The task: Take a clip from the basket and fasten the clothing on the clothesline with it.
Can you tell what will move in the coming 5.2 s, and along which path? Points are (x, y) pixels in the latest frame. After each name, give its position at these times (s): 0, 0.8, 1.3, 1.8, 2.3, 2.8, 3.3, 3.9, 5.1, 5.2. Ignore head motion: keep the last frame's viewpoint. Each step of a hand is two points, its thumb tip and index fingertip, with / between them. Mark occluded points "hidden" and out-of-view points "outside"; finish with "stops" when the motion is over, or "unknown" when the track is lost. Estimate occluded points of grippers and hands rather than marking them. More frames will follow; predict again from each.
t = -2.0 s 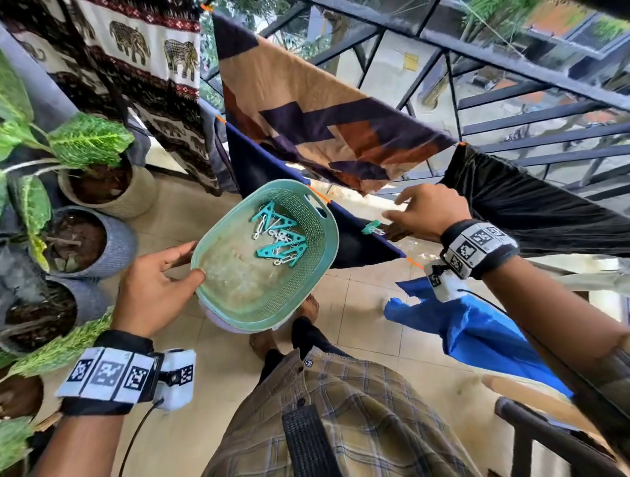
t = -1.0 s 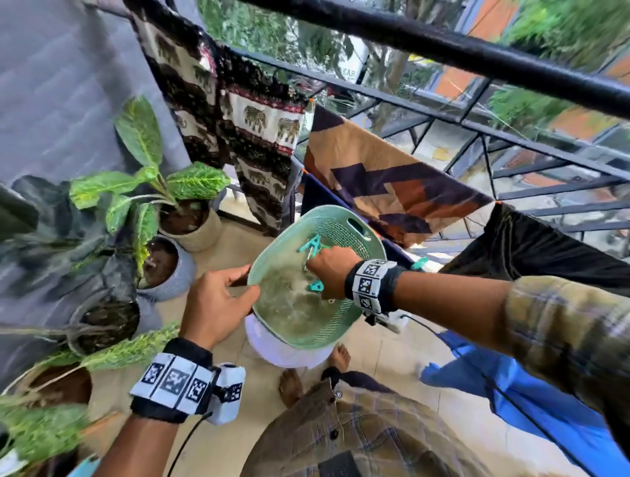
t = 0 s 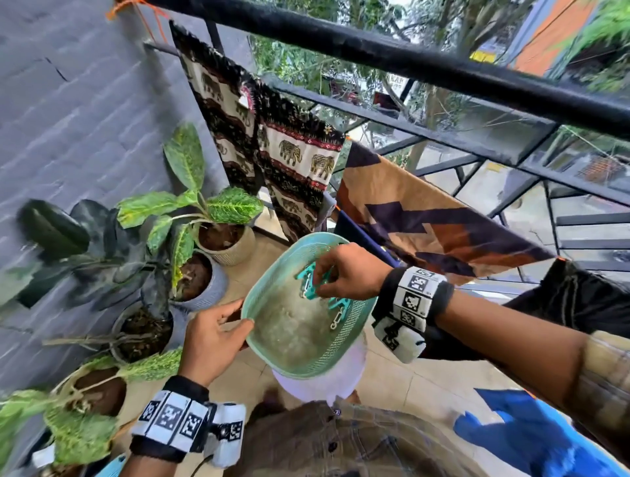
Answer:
green plastic basket: (307, 305) (211, 225) (213, 222) (214, 189) (213, 179) (208, 182) (192, 196) (174, 212) (223, 203) (233, 212)
teal clothes clip: (325, 278) (211, 197) (244, 136) (274, 80) (288, 83) (280, 80) (272, 80) stops
teal clothes clip: (306, 275) (214, 201) (217, 196) (223, 164) (225, 155) (220, 158) (207, 172) (194, 187) (237, 180) (247, 185)
teal clothes clip: hidden hidden (230, 203) (236, 172) (235, 162) (230, 166) (217, 180) (202, 196) (243, 192) hidden
teal clothes clip: hidden hidden (234, 212) (240, 180) (238, 171) (233, 174) (219, 189) (202, 205) hidden hidden
teal clothes clip: hidden (233, 234) (234, 226) (241, 191) (236, 181) (231, 184) (216, 199) (197, 214) (238, 211) (247, 218)
elephant-print garment: (261, 143) (261, 143) (261, 143) (261, 143) (261, 143) (261, 143) (273, 142) (248, 123) (228, 102) (228, 102)
left hand: (252, 320)/(248, 297) (154, 231)/(157, 215) (162, 218)/(169, 203) (162, 191)/(167, 173) (169, 177)/(171, 155) (163, 182)/(162, 157) (150, 196)/(148, 168) (136, 210)/(134, 178) (185, 194)/(195, 180) (193, 200)/(202, 185)
right hand: (319, 291)/(315, 283) (213, 211)/(230, 203) (224, 167)/(247, 170) (289, 92)/(301, 84) (293, 109)/(301, 101) (284, 103)/(293, 77) (312, 182)/(326, 183) (257, 141)/(264, 144) (251, 209)/(248, 200) (255, 208)/(252, 197)

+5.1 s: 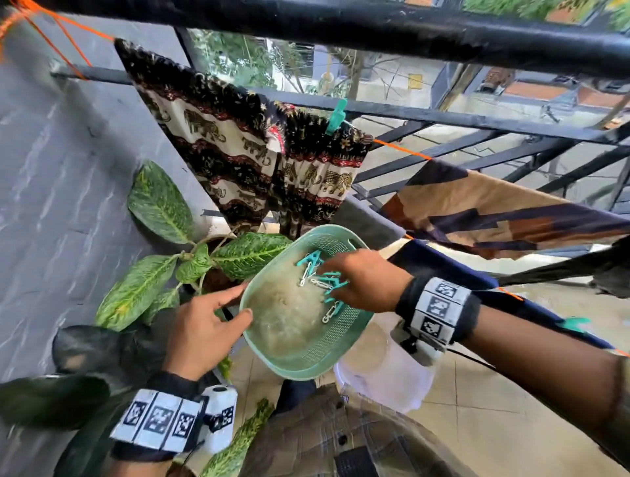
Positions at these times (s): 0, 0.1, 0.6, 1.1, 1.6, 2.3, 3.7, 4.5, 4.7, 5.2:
green plastic basket: (307, 302) (322, 307) (369, 341) (373, 347) (371, 344) (373, 338) (303, 306) (299, 278) (300, 277) (348, 295)
teal clothes clip: (310, 263) (321, 262) hidden hidden hidden hidden (377, 209) (361, 211) (370, 207) (371, 208)
teal clothes clip: (327, 278) hidden hidden hidden hidden hidden (328, 289) (326, 261) (326, 261) (379, 284)
teal clothes clip: hidden hidden hidden hidden hidden hidden (324, 301) (322, 272) (322, 271) (372, 295)
teal clothes clip: (335, 308) (344, 309) (391, 346) (393, 352) (395, 352) (395, 348) (326, 312) (323, 283) (322, 282) (372, 306)
left hand: (254, 312)/(251, 281) (264, 311)/(261, 282) (313, 332)/(316, 297) (319, 334)/(323, 300) (317, 332)/(319, 299) (315, 328)/(318, 295) (248, 313)/(246, 285) (246, 286)/(241, 261) (247, 281)/(248, 257) (289, 291)/(295, 263)
right hand: (334, 289)/(319, 275) (334, 283)/(319, 267) (366, 291)/(340, 280) (371, 302)/(348, 289) (382, 302)/(372, 295) (376, 296)/(368, 295) (383, 208)/(385, 204) (362, 210)/(364, 205) (356, 219)/(364, 190) (387, 272)/(380, 267)

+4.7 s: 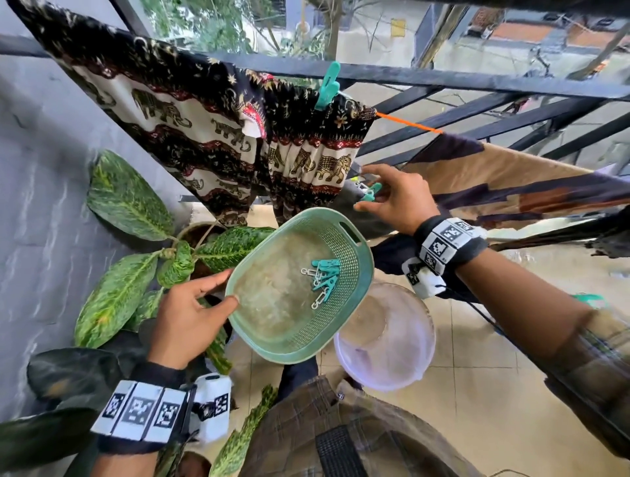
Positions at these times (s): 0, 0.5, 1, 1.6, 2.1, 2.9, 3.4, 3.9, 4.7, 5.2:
green plastic basket: (299, 285) (355, 301) (437, 355) (503, 427) (471, 363) (520, 345) (550, 341) (536, 337) (581, 347) outside
teal clothes clip: (328, 265) (388, 286) (444, 327) (519, 383) (511, 345) (580, 289) (625, 177) (581, 176) (588, 166) (588, 166)
teal clothes clip: (324, 276) (382, 298) (464, 358) (537, 424) (503, 371) (554, 335) (580, 322) (564, 313) (609, 325) hidden
teal clothes clip: (325, 289) (382, 311) (466, 373) (535, 443) (502, 387) (551, 358) (584, 344) (570, 333) (615, 347) outside
left hand: (239, 299)/(237, 267) (288, 302)/(293, 271) (367, 340)/(377, 306) (420, 413)/(452, 399) (399, 352)/(423, 333) (446, 336)/(475, 310) (484, 357)/(507, 327) (474, 365)/(497, 343) (530, 385)/(529, 351) outside
right hand: (356, 208)/(363, 173) (397, 271)/(389, 266) (465, 327)/(454, 328) (525, 391)/(522, 384) (507, 361)/(496, 328) (582, 299)/(572, 263) outside (598, 171)/(586, 161) outside (621, 395)/(588, 370)

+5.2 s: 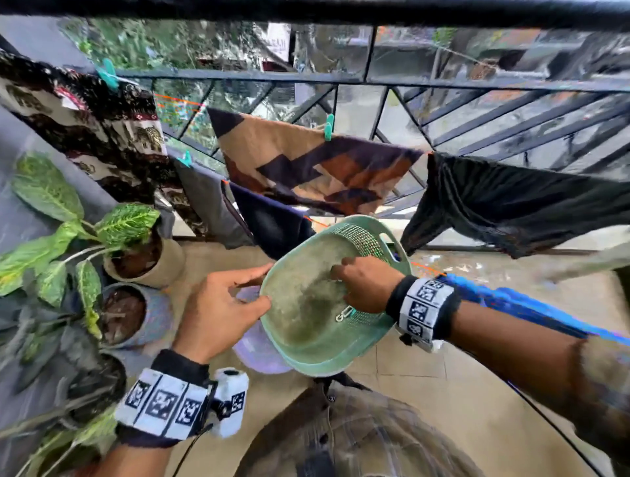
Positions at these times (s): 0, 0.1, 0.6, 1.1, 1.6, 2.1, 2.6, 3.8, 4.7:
green plastic basket: (333, 296) (345, 318) (422, 368) (551, 349) (615, 326) (541, 242) (494, 209) (548, 222) outside
teal clothes clip: hidden hidden hidden hidden (583, 323) (627, 183) (573, 169) stops
teal clothes clip: (348, 312) (360, 334) (453, 393) (586, 372) outside (570, 263) (520, 221) (574, 232) outside
left hand: (270, 298)/(282, 266) (279, 316)/(290, 286) (341, 351)/(366, 331) (471, 327)/(501, 302) (536, 304)/(567, 281) (485, 234)/(496, 213) (443, 212)/(470, 184) (501, 223)/(507, 200) (609, 210)/(619, 192)
right hand: (347, 294)/(332, 279) (359, 306)/(345, 293) (435, 338)/(415, 325) (542, 346)/(535, 340) (595, 325)/(577, 294) outside (582, 168)/(589, 167) (588, 177)/(587, 151) (627, 269)/(612, 270)

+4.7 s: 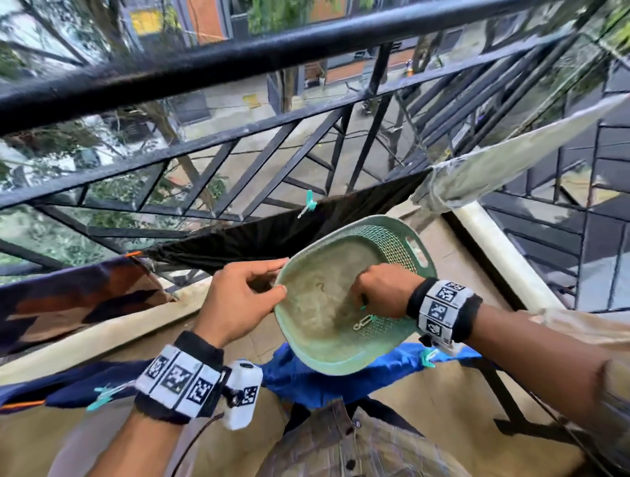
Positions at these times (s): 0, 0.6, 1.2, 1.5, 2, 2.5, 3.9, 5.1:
green plastic basket: (350, 295) (415, 291) (561, 298) (561, 276) (532, 235) (503, 226) (508, 205) outside
teal clothes clip: (366, 319) (469, 323) outside outside (618, 226) (614, 127) (569, 116) outside
left hand: (285, 290)/(293, 260) (348, 284)/(359, 259) (499, 290)/(514, 269) (499, 266)/(517, 245) (467, 226)/(490, 205) (464, 228)/(467, 206) (473, 210)/(473, 191) outside
right hand: (365, 301)/(359, 302) (432, 307)/(416, 311) (569, 313)/(551, 298) (577, 303)/(551, 294) (529, 262)/(506, 241) (560, 152)/(555, 133) (541, 137)/(527, 107) outside

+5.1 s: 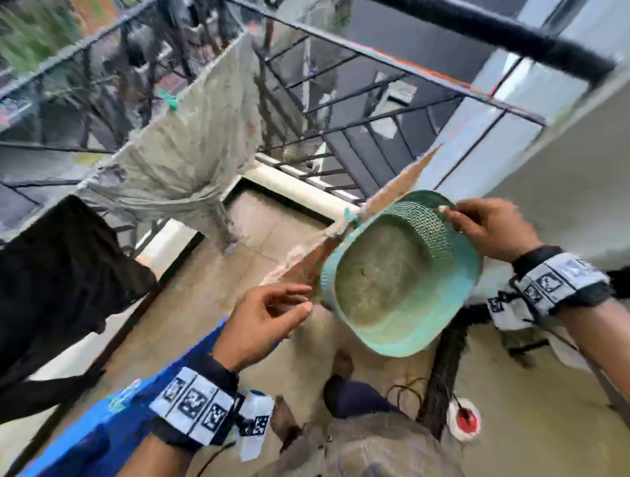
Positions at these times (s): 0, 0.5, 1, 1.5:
green plastic basket: (402, 273) (450, 268) (422, 253) (414, 252)
left hand: (308, 306)/(312, 293) (382, 306)/(383, 306) (376, 282)/(363, 266) (367, 283)/(360, 271)
right hand: (446, 215)/(449, 227) (495, 292)/(492, 302) (460, 266)/(459, 274) (449, 262)/(447, 268)

